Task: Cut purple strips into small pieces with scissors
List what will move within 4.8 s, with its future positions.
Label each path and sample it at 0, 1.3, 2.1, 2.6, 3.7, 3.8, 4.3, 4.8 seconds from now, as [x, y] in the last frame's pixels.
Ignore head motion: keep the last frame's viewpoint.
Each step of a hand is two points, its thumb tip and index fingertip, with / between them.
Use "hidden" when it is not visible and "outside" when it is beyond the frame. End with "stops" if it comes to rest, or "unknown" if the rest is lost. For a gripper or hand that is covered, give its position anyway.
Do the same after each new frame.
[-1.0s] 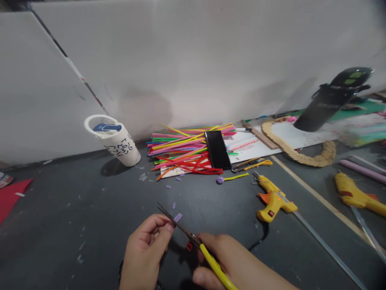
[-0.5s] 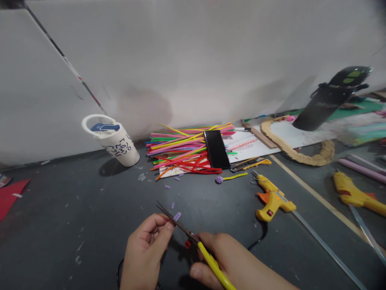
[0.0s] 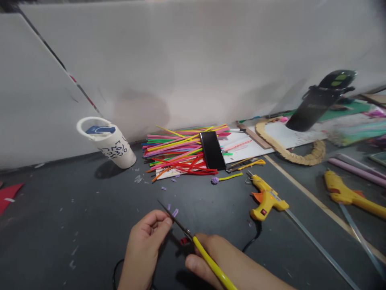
yellow-handled scissors: [195, 239] [214, 211] [199, 239] [199, 242] [197, 237] [196, 237] [210, 221] [215, 214]
purple pipe cleaner strip: [172, 217] [191, 229] [168, 214] [171, 215] [169, 217] [161, 273] [193, 230] [195, 230]
left hand: [170, 216]/[170, 226] [196, 225]/[193, 235] [168, 211]/[168, 218] [173, 215]/[171, 222] [174, 213]/[173, 222] [174, 212]/[173, 221] [195, 225]/[194, 240] [198, 229]/[196, 238]
right hand: [186, 263]/[198, 266] [199, 222]/[201, 224] [189, 271]/[199, 258] [187, 272]/[199, 263] [188, 253]/[194, 262] [188, 252]/[193, 262] [199, 237]/[200, 236] [200, 222]/[200, 227]

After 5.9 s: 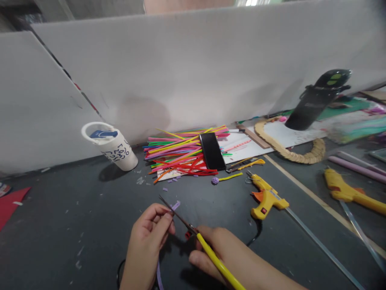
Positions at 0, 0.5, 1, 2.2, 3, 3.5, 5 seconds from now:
yellow-handled scissors: [198, 236] [198, 235] [198, 235] [198, 236] [199, 228] [211, 222] [200, 235]
purple pipe cleaner strip: [172, 211] [174, 212] [175, 212] [175, 214] [160, 272] [170, 272] [175, 213]
left hand: [172, 211]/[171, 218] [174, 213]/[174, 222] [175, 213]/[174, 223] [174, 213]/[176, 222] [183, 215]/[183, 225] [196, 227]/[196, 232] [176, 213]/[176, 220]
right hand: [189, 258]/[200, 255] [189, 257]/[200, 255] [189, 257]/[199, 255] [190, 261]/[201, 257] [194, 243]/[197, 244] [197, 229]/[201, 232] [190, 256]/[204, 256]

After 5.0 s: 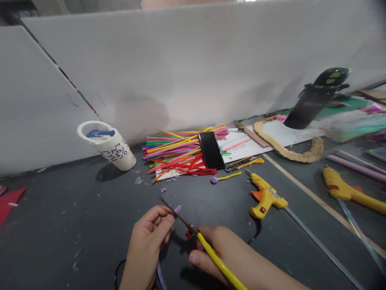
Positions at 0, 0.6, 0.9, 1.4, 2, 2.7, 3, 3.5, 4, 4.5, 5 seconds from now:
yellow-handled scissors: [199, 235] [199, 235] [198, 234] [204, 221] [211, 222] [199, 234] [198, 234] [198, 234] [198, 228] [210, 224] [202, 222]
purple pipe cleaner strip: [174, 213] [174, 214] [174, 214] [162, 277] [195, 232] [173, 212] [174, 213] [175, 214] [158, 270] [194, 231] [171, 209]
left hand: [175, 213]/[175, 220] [176, 213]/[176, 221] [175, 213]/[175, 222] [188, 219]/[186, 230] [197, 230]/[194, 240] [174, 213]/[175, 215] [177, 214]/[176, 218] [177, 214]/[176, 223] [181, 216]/[180, 229] [196, 227]/[197, 240] [173, 208]/[173, 215]
right hand: [189, 257]/[202, 256] [190, 256]/[202, 258] [189, 249]/[199, 259] [196, 238]/[198, 240] [202, 233]/[202, 235] [189, 263]/[198, 250] [189, 262]/[201, 254] [191, 258]/[202, 255] [193, 244]/[198, 245] [199, 232]/[202, 236] [193, 243]/[200, 233]

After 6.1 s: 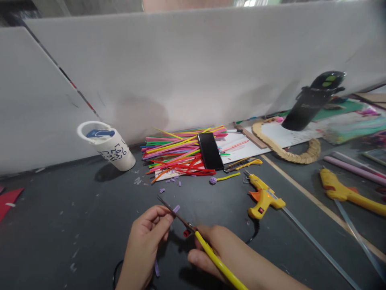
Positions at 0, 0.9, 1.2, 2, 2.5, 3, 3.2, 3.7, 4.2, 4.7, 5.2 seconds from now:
yellow-handled scissors: [197, 234] [209, 220] [209, 224] [197, 233] [197, 236] [197, 236] [196, 236] [196, 233] [208, 221] [213, 220] [198, 235]
purple pipe cleaner strip: [173, 213] [193, 232] [193, 231] [171, 211] [172, 214] [172, 214] [172, 214] [157, 267] [193, 231] [195, 230] [170, 212]
left hand: [172, 213]/[173, 220] [197, 228]/[197, 240] [196, 227]/[198, 240] [172, 212]/[172, 216] [173, 215]/[173, 220] [174, 213]/[172, 221] [174, 214]/[172, 223] [175, 213]/[171, 225] [195, 227]/[197, 238] [195, 228]/[194, 237] [170, 212]/[171, 217]
right hand: [188, 258]/[202, 254] [198, 234]/[200, 236] [198, 233]/[201, 237] [187, 266]/[196, 250] [187, 266]/[201, 256] [187, 265]/[201, 256] [187, 261]/[200, 257] [188, 250]/[198, 259] [197, 232]/[199, 234] [199, 227]/[203, 232] [189, 270]/[196, 252]

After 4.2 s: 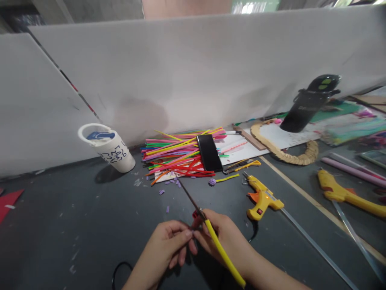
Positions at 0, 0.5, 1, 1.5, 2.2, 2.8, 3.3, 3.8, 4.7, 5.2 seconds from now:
yellow-handled scissors: [207, 222] [212, 221] [197, 236] [197, 240] [197, 240] [196, 238] [196, 235] [206, 220] [209, 220] [196, 236]
purple pipe cleaner strip: [192, 232] [194, 231] [169, 214] [170, 216] [171, 217] [172, 216] [173, 216] [191, 229] [188, 226] [169, 213]
left hand: [194, 228]/[197, 239] [194, 229]/[193, 238] [170, 213]/[170, 218] [170, 216]/[171, 221] [170, 218]/[171, 225] [171, 215]/[170, 227] [173, 215]/[170, 226] [193, 227]/[192, 237] [187, 222]/[186, 232] [169, 212]/[170, 217]
right hand: [197, 233]/[198, 236] [198, 228]/[202, 233] [188, 271]/[195, 253] [185, 271]/[197, 259] [187, 273]/[199, 263] [186, 268]/[199, 259] [187, 253]/[198, 263] [196, 235]/[196, 236] [193, 232]/[200, 232] [186, 267]/[196, 254]

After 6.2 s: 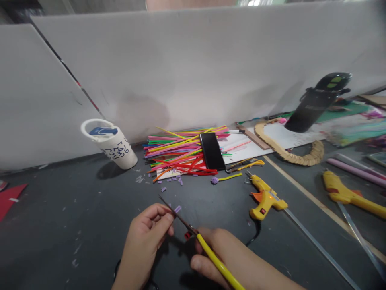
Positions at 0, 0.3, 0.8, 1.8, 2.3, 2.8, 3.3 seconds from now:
yellow-handled scissors: [198, 236] [198, 236] [197, 233] [205, 223] [200, 237] stops
right hand: [189, 264]/[200, 259] [190, 263]/[200, 258] [190, 250]/[199, 259] [194, 249]/[199, 237] [188, 269]/[200, 256] stops

